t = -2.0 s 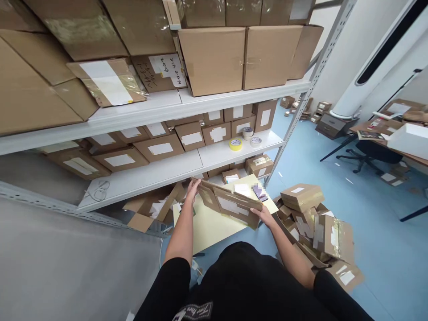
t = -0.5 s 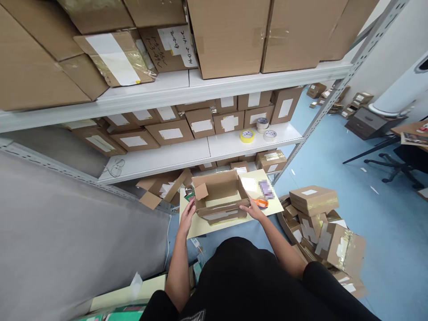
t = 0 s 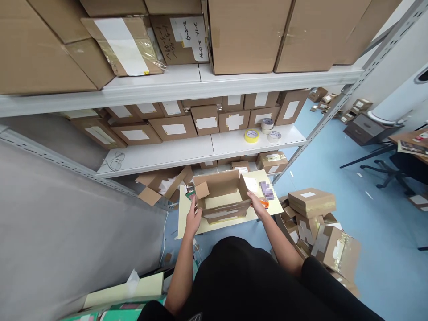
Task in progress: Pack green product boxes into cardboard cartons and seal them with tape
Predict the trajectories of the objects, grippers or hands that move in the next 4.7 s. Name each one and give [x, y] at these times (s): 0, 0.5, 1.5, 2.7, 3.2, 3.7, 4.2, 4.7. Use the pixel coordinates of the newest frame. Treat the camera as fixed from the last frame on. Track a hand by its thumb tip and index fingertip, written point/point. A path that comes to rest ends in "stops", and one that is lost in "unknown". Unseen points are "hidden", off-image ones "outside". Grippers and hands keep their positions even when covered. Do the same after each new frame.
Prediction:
brown cardboard carton with white labels: [222, 198] [220, 200] [220, 201] [223, 210] [222, 207] [221, 206] [222, 208] [226, 208]
orange and blue tape dispenser: [263, 203] [263, 203] [263, 203] [263, 203] [263, 203] [255, 203] [259, 205] [244, 198]
left hand: [200, 206]/[194, 196] [210, 212]/[208, 205] [205, 192]/[200, 178] [206, 213]/[207, 205] [208, 203]/[206, 199] [210, 204]/[206, 200] [211, 205]/[206, 202] [214, 206]/[211, 201]
right hand: [247, 193]/[243, 187] [240, 199]/[238, 194] [239, 203]/[243, 191] [240, 213]/[242, 211] [241, 209]/[241, 208] [261, 208]/[260, 202] [261, 207]/[264, 205] [247, 205]/[248, 196]

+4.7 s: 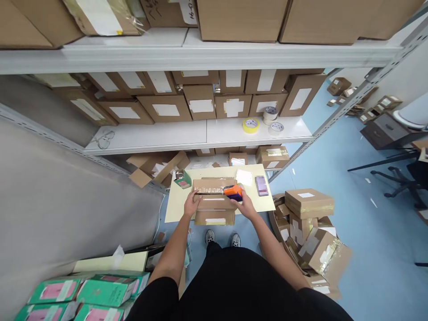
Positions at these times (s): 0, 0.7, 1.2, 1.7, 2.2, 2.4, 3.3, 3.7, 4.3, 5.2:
orange and blue tape dispenser: [233, 193] [225, 192] [219, 192] [218, 192] [220, 195] [220, 194] [231, 200] [228, 201] [227, 202] [215, 195]
left hand: [200, 196]/[199, 191] [205, 198]/[201, 189] [200, 196]/[202, 193] [189, 186]/[194, 183] [182, 186]/[185, 185] [183, 186]/[186, 185] [219, 190]/[221, 193] [215, 188]/[217, 191] [195, 179]/[197, 180] [185, 192]/[185, 194]

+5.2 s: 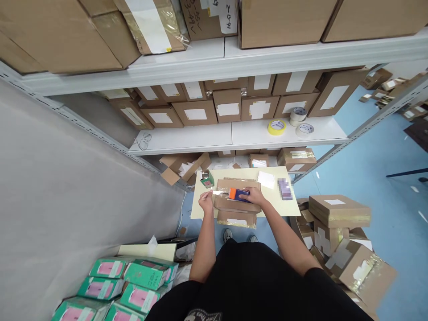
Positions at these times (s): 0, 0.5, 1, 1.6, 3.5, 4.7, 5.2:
brown cardboard carton with white labels: [237, 202] [237, 202] [238, 201] [236, 202] [240, 199] [235, 192] [234, 186]
orange and blue tape dispenser: [239, 194] [236, 195] [238, 194] [239, 194] hidden [276, 206] [276, 206]
left hand: [212, 190]/[211, 192] [210, 191]/[209, 193] [218, 198]/[215, 196] [221, 205]/[224, 186] [223, 199]/[224, 186] [211, 180]/[210, 177] [222, 192]/[218, 187]

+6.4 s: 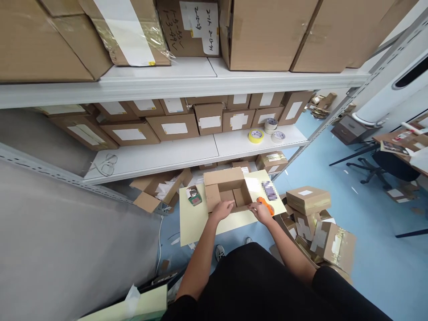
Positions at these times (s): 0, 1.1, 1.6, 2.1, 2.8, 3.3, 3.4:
brown cardboard carton with white labels: [227, 193] [232, 200] [223, 241] outside outside outside outside
left hand: [235, 205]/[237, 203] [226, 225]/[227, 224] [234, 282]/[236, 280] outside outside outside outside
right hand: [250, 209]/[247, 208] [257, 214]/[251, 206] [243, 232]/[234, 227] outside outside outside outside

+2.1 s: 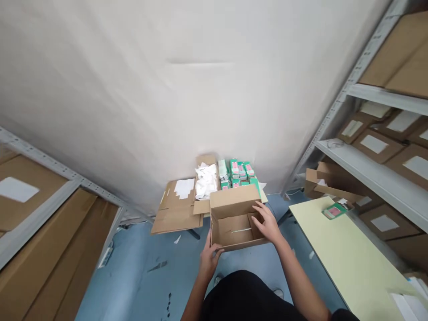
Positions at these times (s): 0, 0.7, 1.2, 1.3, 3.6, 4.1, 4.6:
brown cardboard carton with white labels: [237, 222] [204, 229] [207, 226] [206, 227] [386, 257] [368, 237] [368, 237]
green product box: [335, 210] [335, 210] [335, 210] [335, 210] [335, 210] [335, 210] [331, 195]
wad of crumpled white paper: hidden [202, 188] [204, 187] [202, 186] [387, 255] [371, 222] [371, 222]
left hand: [221, 248]/[223, 251] [186, 255]/[189, 257] [188, 252]/[191, 254] [188, 252]/[190, 254] [335, 246]/[335, 248] [338, 220]/[343, 213] unknown
right hand: [255, 216]/[253, 207] [204, 192]/[208, 181] [210, 185]/[208, 185] [209, 182]/[208, 182] [394, 280]/[405, 270] [360, 209]/[362, 207] [345, 190]/[341, 191]

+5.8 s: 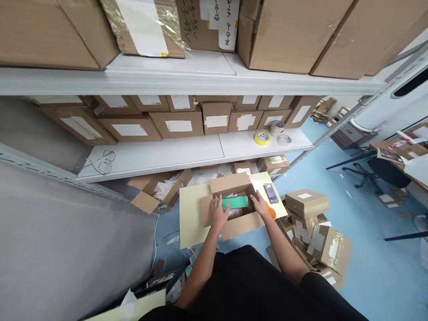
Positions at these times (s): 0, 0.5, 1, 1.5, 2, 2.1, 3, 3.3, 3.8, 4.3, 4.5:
brown cardboard carton with white labels: [233, 207] [236, 202] [246, 218] outside outside outside outside outside outside outside outside
green product box: [235, 203] [238, 201] [249, 218] [251, 301] outside outside outside outside outside outside outside
wad of crumpled white paper: [233, 213] [239, 210] [260, 232] outside outside outside outside outside outside outside outside
left hand: [228, 206]/[222, 197] [229, 223]/[229, 215] [244, 245]/[246, 243] outside outside outside outside outside outside outside outside
right hand: [249, 195]/[252, 189] [250, 207]/[250, 195] [270, 218]/[265, 204] [262, 285]/[247, 273] outside outside outside outside outside outside outside

